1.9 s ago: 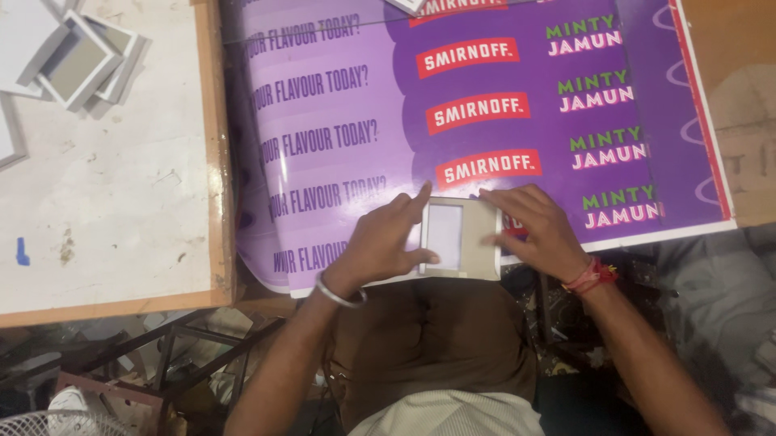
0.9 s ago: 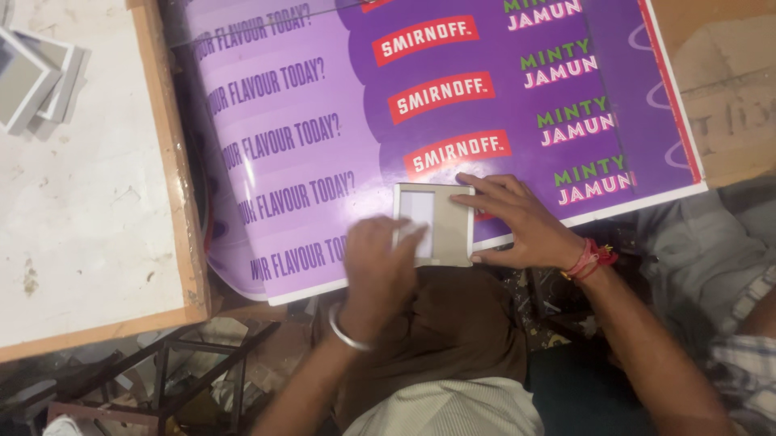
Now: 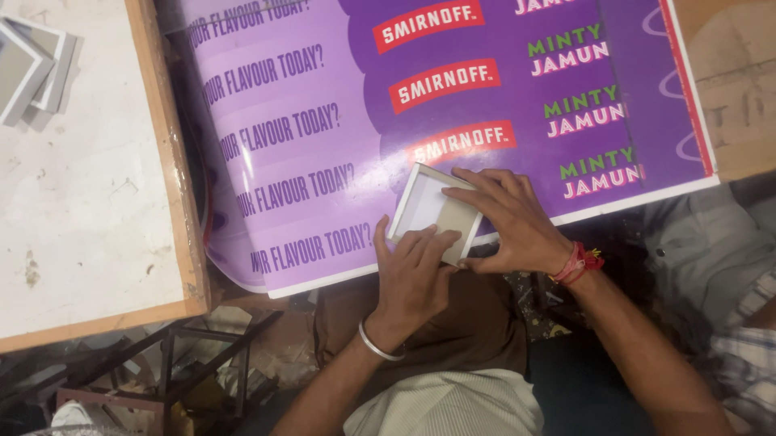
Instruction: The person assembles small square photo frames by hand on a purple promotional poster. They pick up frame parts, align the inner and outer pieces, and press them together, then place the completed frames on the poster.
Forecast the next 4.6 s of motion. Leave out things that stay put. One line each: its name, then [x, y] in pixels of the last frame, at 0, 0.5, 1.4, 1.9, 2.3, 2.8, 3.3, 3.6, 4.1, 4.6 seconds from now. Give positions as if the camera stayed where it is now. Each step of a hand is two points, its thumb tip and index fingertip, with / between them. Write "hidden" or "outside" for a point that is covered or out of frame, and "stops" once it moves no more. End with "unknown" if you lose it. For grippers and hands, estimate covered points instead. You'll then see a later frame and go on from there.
small square white and beige frame: [436, 216] [454, 228] [426, 256] [411, 240] [392, 244] [367, 260] [349, 258] [330, 254] [337, 261] [354, 257]
left hand: [450, 265]/[455, 235] [454, 282]/[438, 191] [469, 271]/[479, 187] [437, 284]/[390, 256] [411, 226]/[349, 187] [390, 210]/[350, 167] [418, 258]/[402, 189] [403, 235]/[339, 174] [397, 234]/[330, 175] [387, 233]/[326, 182]
right hand: [471, 267]/[448, 194] [459, 278]/[472, 166] [477, 260]/[449, 194] [437, 274]/[458, 185] [423, 308]/[445, 245] [380, 280]/[394, 189] [412, 263]/[393, 187] [403, 271]/[393, 189] [403, 276]/[398, 194] [404, 277]/[402, 199]

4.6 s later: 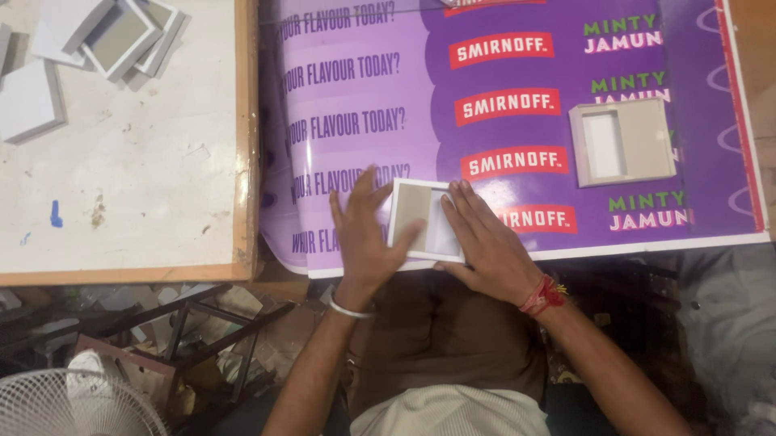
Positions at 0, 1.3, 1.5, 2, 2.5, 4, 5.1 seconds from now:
small square white and beige frame: [428, 222] outside outside outside outside outside hidden
small square white and beige frame: [622, 142] [622, 142] [622, 142] [501, 222] [486, 234] [489, 243] [499, 240]
left hand: [425, 226]/[374, 168] [519, 196]/[490, 82] [498, 282]/[478, 186] [478, 248]/[431, 176] [461, 230]/[484, 188] [477, 259]/[447, 190] [463, 205]/[436, 141]
right hand: [435, 271]/[446, 194] [526, 229]/[563, 202] [607, 145]/[684, 109] [479, 223]/[474, 164] [485, 233]/[462, 188] [469, 246]/[456, 204] [503, 299]/[466, 208]

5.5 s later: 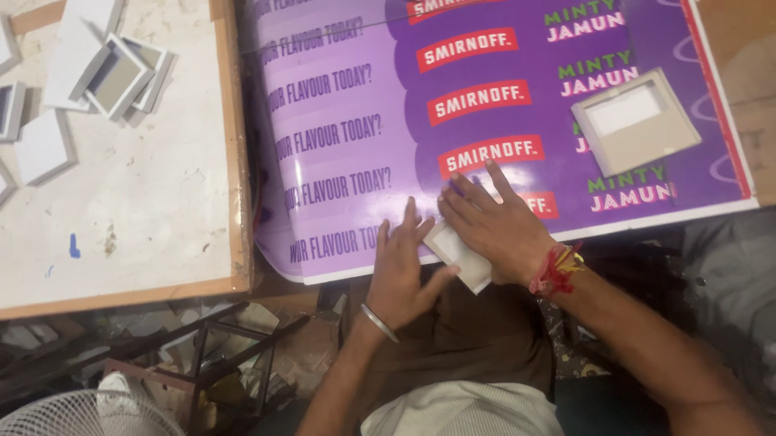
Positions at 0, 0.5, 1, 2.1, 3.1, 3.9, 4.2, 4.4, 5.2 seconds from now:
small square white and beige frame: [470, 245] [467, 242] [464, 226] [461, 224] [459, 221] [434, 234] [412, 224] [414, 227] [418, 228]
left hand: [459, 270]/[409, 203] [467, 285]/[448, 204] [460, 255]/[474, 187] [463, 269]/[453, 188] [459, 262]/[475, 194] [410, 300]/[398, 187] [436, 277]/[387, 183] [437, 274]/[377, 189] [479, 258]/[432, 177]
right hand: [491, 267]/[442, 200] [471, 265]/[447, 200] [487, 249]/[459, 196] [475, 259]/[464, 192] [459, 258]/[472, 196] [462, 276]/[406, 194] [428, 265]/[402, 188] [427, 267]/[412, 181] [429, 252]/[441, 181]

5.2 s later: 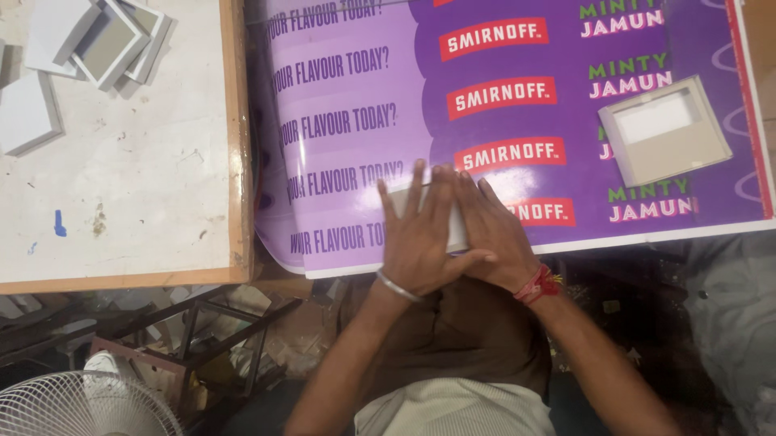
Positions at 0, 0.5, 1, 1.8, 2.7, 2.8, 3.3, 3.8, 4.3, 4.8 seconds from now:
small square white and beige frame: [427, 220] [430, 218] [441, 179] [456, 226] [459, 223] [453, 225] [454, 222] [466, 209] [460, 196] outside
small square white and beige frame: [664, 132] [664, 132] [664, 132] [664, 132] [664, 132] [664, 132] [664, 132] [664, 132] [664, 132] [673, 113]
left hand: [490, 257]/[446, 170] [415, 239]/[360, 189] [411, 217]/[382, 186] [429, 190]/[432, 151] [481, 248]/[422, 184] [474, 242]/[409, 189] [452, 219]/[404, 175] [455, 244]/[423, 153] [452, 252]/[477, 147] [488, 236]/[472, 155]
right hand: [437, 247]/[456, 174] [427, 256]/[463, 173] [454, 248]/[493, 202] [473, 275]/[444, 176] [467, 258]/[465, 184] [467, 266]/[463, 190] [451, 268]/[467, 190] [488, 245]/[544, 165] [553, 211]/[572, 172] [589, 145]/[738, 97]

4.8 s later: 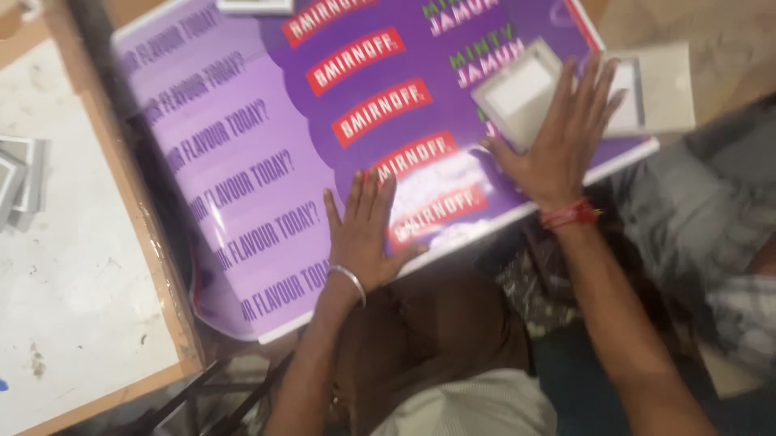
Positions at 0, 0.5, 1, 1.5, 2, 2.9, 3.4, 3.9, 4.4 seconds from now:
small square white and beige frame: [529, 97] [409, 219] [412, 255] [408, 260] [410, 257] [416, 250] [384, 191] [380, 167] [373, 251]
left hand: [425, 247]/[386, 179] [383, 211]/[345, 172] [391, 245]/[336, 189] [390, 255]/[361, 218] [453, 275]/[391, 225] [450, 269]/[367, 233] [408, 299]/[358, 274] [392, 247]/[344, 210] [418, 294]/[353, 225]
right hand: [485, 139]/[581, 67] [382, 255]/[431, 174] [410, 218]/[376, 207] [401, 219]/[389, 219] [403, 215]/[401, 218] [409, 211]/[416, 210] [430, 216]/[434, 211] [395, 220]/[404, 129] [414, 286]/[375, 206]

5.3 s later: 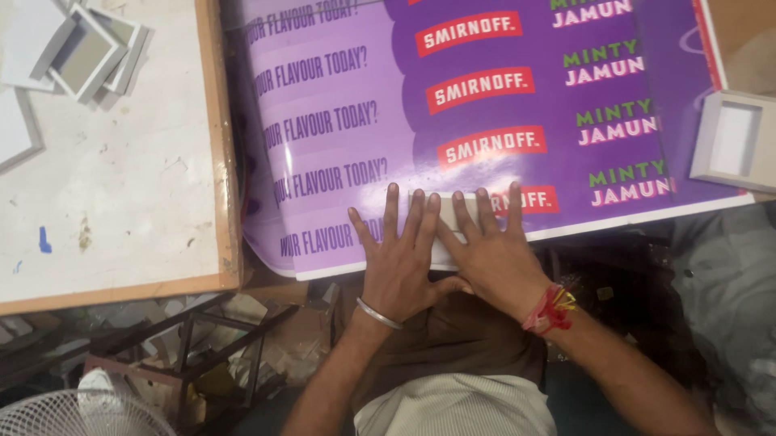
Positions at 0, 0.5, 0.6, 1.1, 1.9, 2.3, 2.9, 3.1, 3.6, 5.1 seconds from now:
small square white and beige frame: [443, 234] [446, 239] [454, 244] [451, 255] [446, 252] [448, 253] [447, 260] [446, 259] [434, 263] [445, 260]
left hand: [474, 289]/[432, 198] [471, 302]/[405, 217] [468, 309]/[411, 216] [492, 303]/[438, 223] [396, 238]/[361, 192] [398, 237]/[397, 175] [415, 245]/[384, 215] [410, 246]/[384, 214] [407, 244]/[384, 212] [421, 249]/[392, 219]
right hand: [452, 286]/[434, 209] [477, 298]/[466, 209] [503, 304]/[474, 207] [476, 265]/[435, 206] [482, 293]/[437, 211] [485, 294]/[439, 211] [427, 252]/[421, 230] [423, 239]/[418, 225] [422, 230]/[419, 222] [443, 243]/[423, 239]

